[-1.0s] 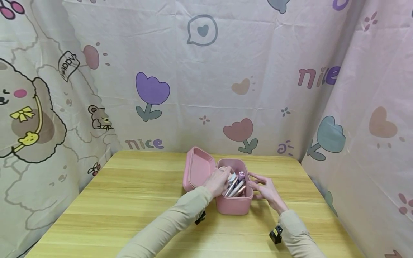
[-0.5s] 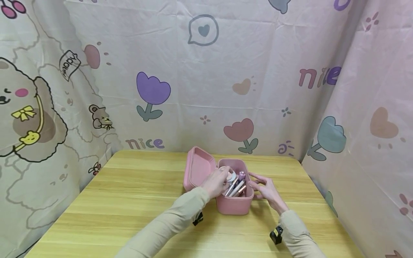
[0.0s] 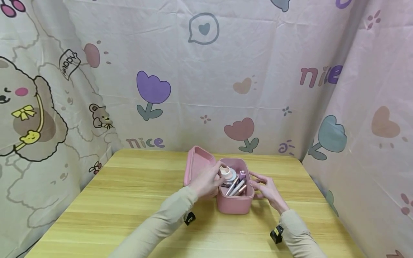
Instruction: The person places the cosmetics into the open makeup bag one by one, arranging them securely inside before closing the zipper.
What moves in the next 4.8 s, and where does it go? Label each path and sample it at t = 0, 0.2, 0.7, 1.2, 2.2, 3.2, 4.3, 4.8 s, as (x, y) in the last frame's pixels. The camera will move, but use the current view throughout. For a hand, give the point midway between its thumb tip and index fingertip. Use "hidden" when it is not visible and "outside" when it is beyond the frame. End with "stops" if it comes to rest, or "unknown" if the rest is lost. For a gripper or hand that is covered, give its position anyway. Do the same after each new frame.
pink makeup case: (234, 191) (234, 191) (234, 191) (234, 191) (218, 191) (218, 190) (218, 184) (220, 184)
left hand: (222, 175) (214, 167) (186, 159) (187, 165) (178, 159) (198, 165) (199, 178) (202, 180)
right hand: (247, 179) (247, 179) (247, 179) (246, 179) (232, 182) (230, 171) (231, 174) (233, 177)

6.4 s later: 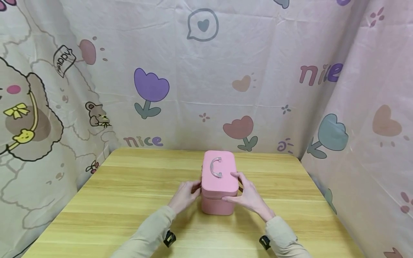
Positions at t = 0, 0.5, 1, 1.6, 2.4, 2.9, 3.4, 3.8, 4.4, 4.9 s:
left hand: (198, 188) (197, 189) (195, 191) (195, 199) (204, 208) (213, 209) (215, 211) (211, 201) (202, 176) (203, 177)

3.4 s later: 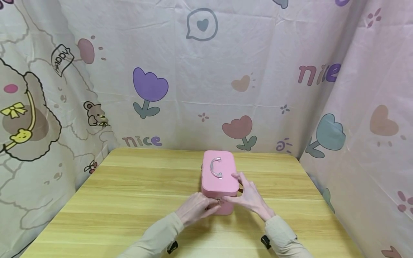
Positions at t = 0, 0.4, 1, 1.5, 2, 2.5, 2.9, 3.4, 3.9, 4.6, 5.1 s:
left hand: (214, 210) (211, 201) (202, 176) stops
right hand: (223, 189) (223, 189) (223, 189) (223, 188) (225, 189) (218, 209) (216, 210) (217, 210) (217, 209) (234, 208) (232, 207)

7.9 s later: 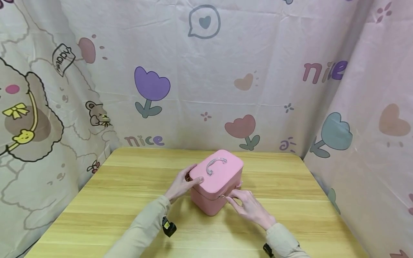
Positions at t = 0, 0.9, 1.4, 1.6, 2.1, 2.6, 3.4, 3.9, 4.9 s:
right hand: (223, 203) (219, 203) (217, 204) (219, 203) (226, 200) (232, 198) (231, 201) (228, 201) (234, 203)

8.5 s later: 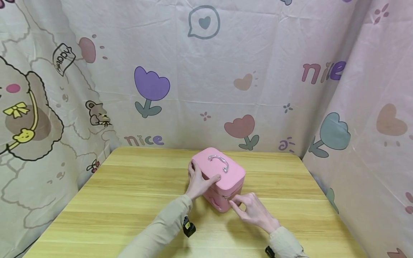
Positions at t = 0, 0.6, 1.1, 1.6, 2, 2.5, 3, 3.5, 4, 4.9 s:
left hand: (201, 168) (202, 166) (205, 164) (206, 163) (207, 164) (210, 174) (210, 172) (210, 171) (209, 168) (209, 167)
right hand: (227, 207) (226, 208) (229, 207) (232, 206) (233, 206) (232, 206) (229, 206) (230, 206) (233, 207) (238, 203)

